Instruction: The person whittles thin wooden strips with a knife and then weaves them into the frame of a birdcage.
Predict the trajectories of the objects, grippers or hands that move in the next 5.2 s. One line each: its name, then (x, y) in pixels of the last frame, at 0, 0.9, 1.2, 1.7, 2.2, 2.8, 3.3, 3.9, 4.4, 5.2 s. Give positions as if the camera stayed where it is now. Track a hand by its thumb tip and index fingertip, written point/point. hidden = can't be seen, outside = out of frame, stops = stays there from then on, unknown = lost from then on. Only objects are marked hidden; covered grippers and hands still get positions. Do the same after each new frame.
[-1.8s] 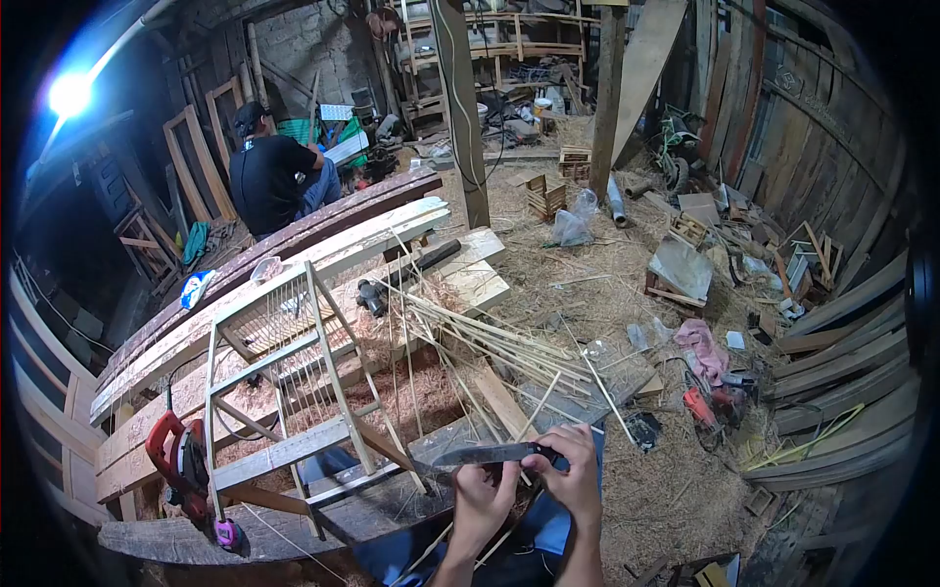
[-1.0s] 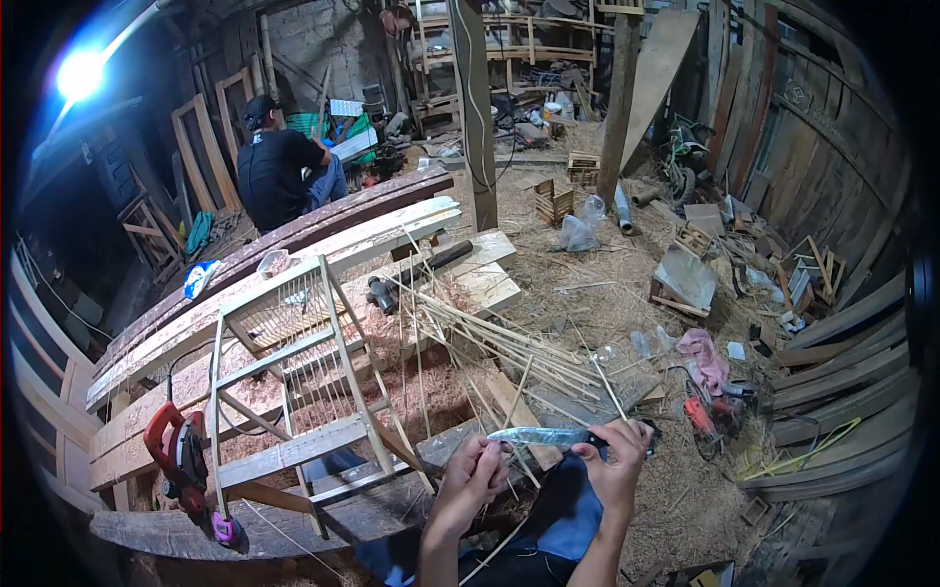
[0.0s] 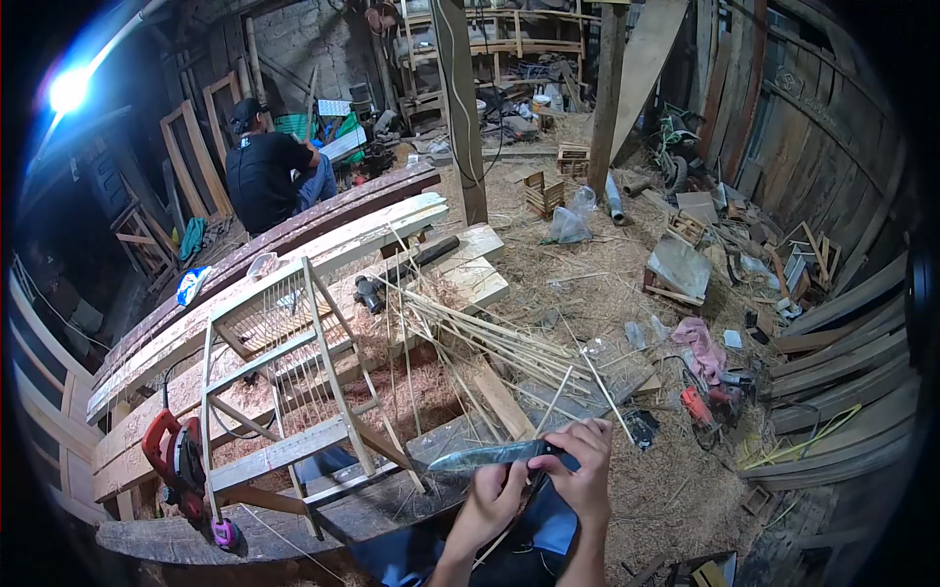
black-handled knife: (502, 453) (528, 442) (491, 444) (535, 440) (500, 447) (502, 447) (615, 408) (502, 448) (536, 415) (537, 408)
thin wooden strip: (514, 462) (504, 467) (503, 469) (496, 467) (494, 467) (502, 469) (471, 464) (504, 467) stops
left hand: (522, 462)/(525, 471) (508, 450)/(516, 455) (507, 451)/(513, 456) (500, 455)/(506, 466) (499, 456)/(506, 454) (511, 457)/(510, 462) (474, 450)/(482, 458) (510, 454)/(518, 458) (507, 452)/(516, 449) (509, 453)/(518, 425)
right hand: (522, 461)/(545, 437) (540, 450)/(562, 436) (510, 453)/(532, 437) (547, 441)/(562, 424) (515, 455)/(535, 438) (514, 452)/(532, 435) (624, 419)/(623, 420) (514, 455)/(539, 440) (554, 426)/(571, 415) (557, 425)/(569, 410)

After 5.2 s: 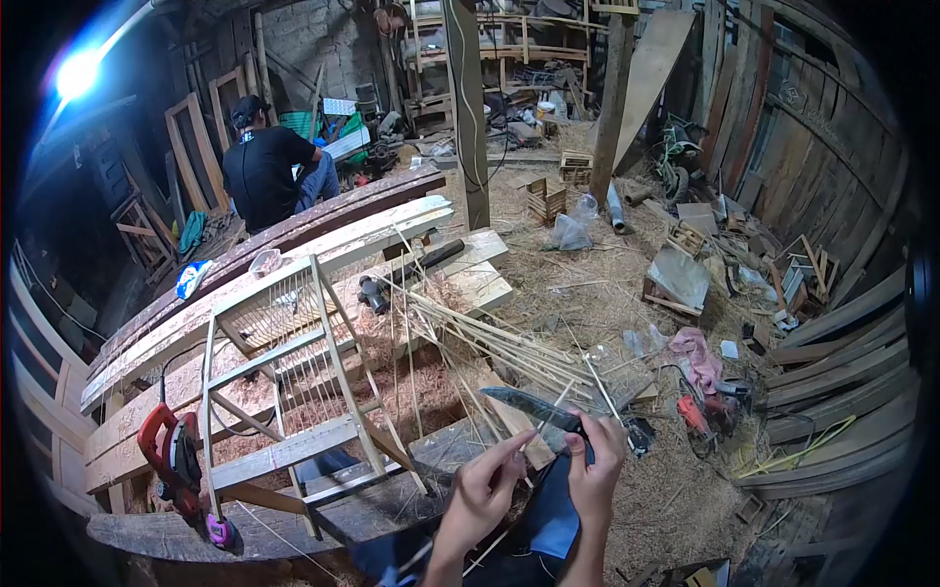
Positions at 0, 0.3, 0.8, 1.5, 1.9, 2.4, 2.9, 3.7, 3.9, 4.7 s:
black-handled knife: (543, 411) (518, 420) (508, 422) (528, 418) (542, 417) (569, 405) (546, 416) (524, 421) (520, 424) (493, 446)
thin wooden strip: (505, 471) (500, 482) (497, 485) (494, 484) (496, 480) (483, 477) (477, 474) (480, 470) (482, 470) (488, 474)
left hand: (516, 454)/(525, 428) (506, 458)/(511, 436) (518, 451)/(517, 448) (523, 449)/(525, 450) (524, 449)/(526, 453) (505, 449)/(501, 449) (496, 447)/(499, 448) (493, 447)/(493, 432) (492, 442)/(494, 431) (493, 445)/(498, 445)
right hand: (564, 428)/(574, 413) (543, 435)/(553, 417) (535, 439)/(547, 419) (552, 431)/(568, 415) (565, 429)/(580, 413) (593, 424)/(606, 409) (569, 433)/(579, 417) (550, 436)/(558, 424) (544, 439)/(552, 427) (515, 456)/(533, 443)

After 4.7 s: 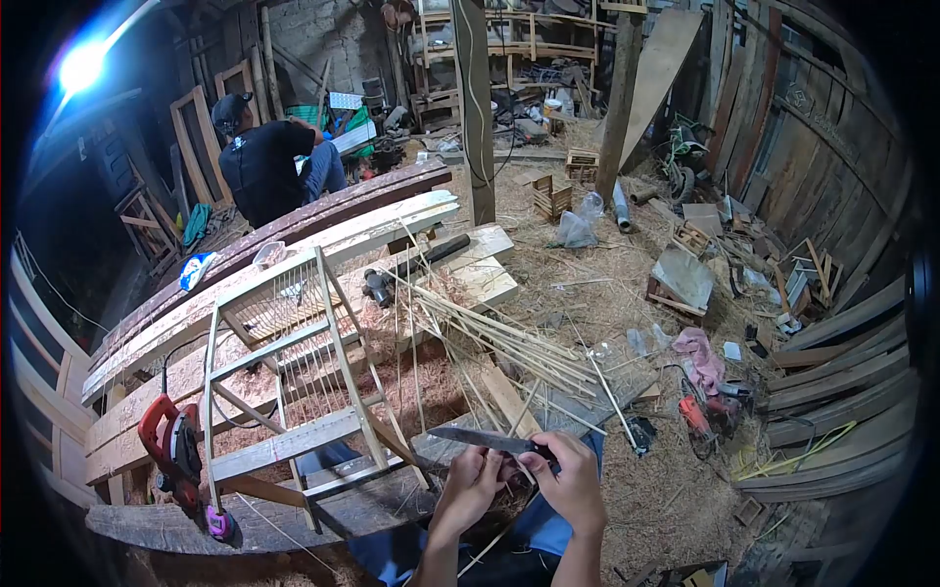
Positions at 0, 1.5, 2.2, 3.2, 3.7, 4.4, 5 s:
black-handled knife: (496, 442) (531, 455) (502, 470) (499, 463) (504, 449) (504, 461) (526, 443)
left hand: (496, 441)/(501, 440) (490, 444)/(500, 450) (518, 463)/(527, 464) (508, 462)/(514, 461) (508, 465)/(509, 470) (522, 464)/(524, 465) (520, 456)/(516, 468)
right hand: (518, 452)/(536, 439) (539, 461)/(554, 442) (521, 469)/(535, 446) (514, 467)/(530, 444) (521, 456)/(534, 437) (522, 464)/(533, 444) (540, 448)/(557, 431)

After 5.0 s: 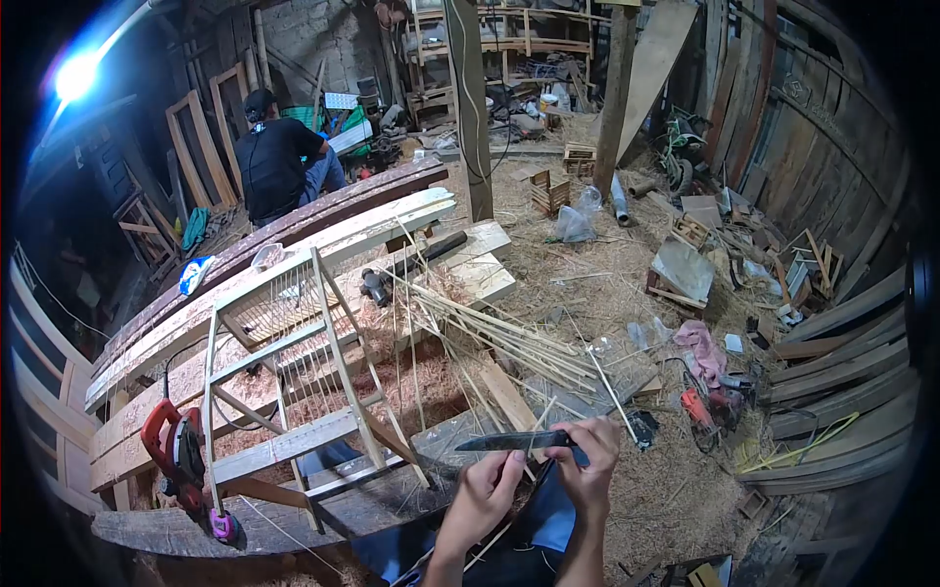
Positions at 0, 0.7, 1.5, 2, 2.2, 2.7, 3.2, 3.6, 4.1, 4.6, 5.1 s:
black-handled knife: (524, 440) (567, 426) (609, 416) (552, 427) (557, 426) (535, 431) (493, 446) (482, 448) (499, 434) (529, 431) (630, 401)
thin wooden strip: (498, 484) (492, 483) (473, 477) (477, 476) (478, 476) (488, 482) (498, 486) (495, 489) (498, 492) (500, 491) (476, 484)
left hand: (518, 453)/(516, 466) (512, 451)/(506, 466) (488, 442)/(485, 466) (487, 435)/(492, 461) (488, 434)/(489, 461) (507, 444)/(509, 462) (525, 451)/(532, 466) (527, 449)/(525, 453) (523, 450)/(527, 449) (534, 450)/(530, 460) (500, 446)/(500, 461)
right hand: (539, 445)/(556, 427) (576, 434)/(596, 417) (621, 424)/(635, 414) (566, 437)/(584, 420) (568, 437)/(586, 420) (550, 440)/(569, 423) (529, 452)/(539, 433) (531, 454)/(527, 435) (533, 449)/(546, 424) (548, 440)/(564, 415) (637, 417)/(646, 403)

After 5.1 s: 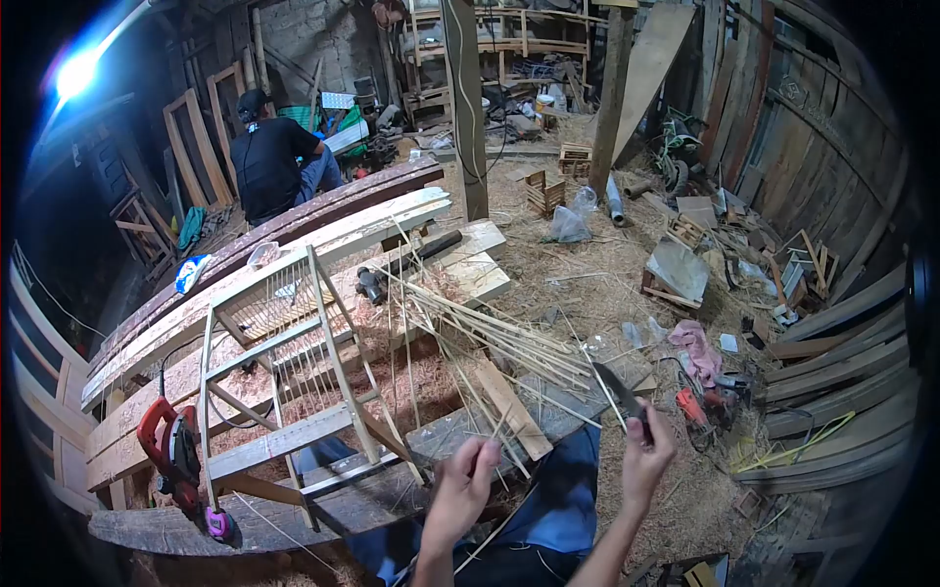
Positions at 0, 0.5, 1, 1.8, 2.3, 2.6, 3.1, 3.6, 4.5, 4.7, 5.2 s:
black-handled knife: (624, 398) (545, 416) (485, 445) (530, 447) (492, 456) (512, 456) (572, 421) (492, 454) (590, 427) (500, 453) (494, 464)
thin wooden strip: (470, 480) (472, 483) (480, 484) (478, 487) (485, 484) (495, 486) (491, 483) (484, 486) (478, 483) (480, 485) (485, 489)
left hand: (494, 442)/(494, 457) (492, 439)/(493, 452) (501, 453)/(503, 452) (496, 461)/(497, 454) (509, 468)/(514, 458) (521, 463)/(521, 460) (514, 453)/(516, 450) (500, 456)/(508, 451) (496, 444)/(502, 458) (498, 453)/(509, 457) (507, 466)/(511, 468)
right hand: (631, 413)/(640, 400) (557, 428)/(566, 415) (496, 452)/(517, 436) (538, 448)/(551, 423) (506, 460)/(523, 434) (522, 461)/(538, 437) (583, 428)/(587, 419) (498, 459)/(523, 444) (597, 432)/(600, 424) (506, 458)/(528, 442) (500, 469)/(524, 445)

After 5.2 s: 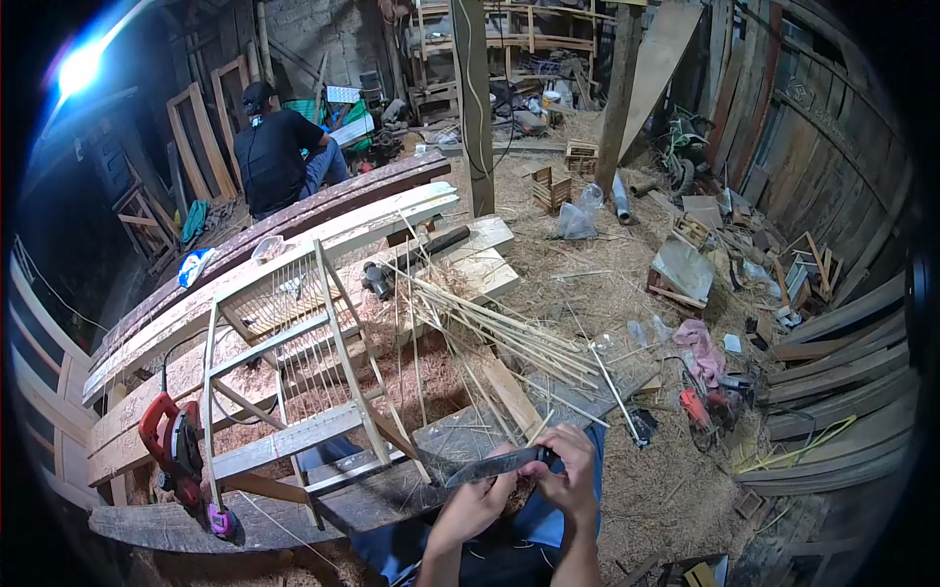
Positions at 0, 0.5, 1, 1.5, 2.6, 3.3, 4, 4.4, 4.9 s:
black-handled knife: (504, 464) (525, 451) (510, 458) (593, 421) (610, 403) (508, 459) (532, 444) (505, 446) (627, 400)
thin wooden strip: (495, 489) (492, 486) (499, 490) (476, 478) (483, 493) (496, 490) (482, 485) (499, 487) (465, 488)
left hand: (517, 466)/(521, 468) (512, 452)/(516, 465) (519, 462)/(524, 472) (493, 437)/(497, 458) (502, 452)/(505, 475) (518, 461)/(521, 457) (505, 448)/(512, 453) (518, 454)/(525, 464) (488, 452)/(494, 466)
right hand: (511, 469)/(534, 445) (527, 458)/(552, 440) (518, 465)/(542, 445) (600, 427)/(611, 421) (621, 415)/(622, 414) (517, 464)/(535, 445) (534, 451)/(557, 435) (514, 453)/(535, 433) (629, 411)/(627, 416)

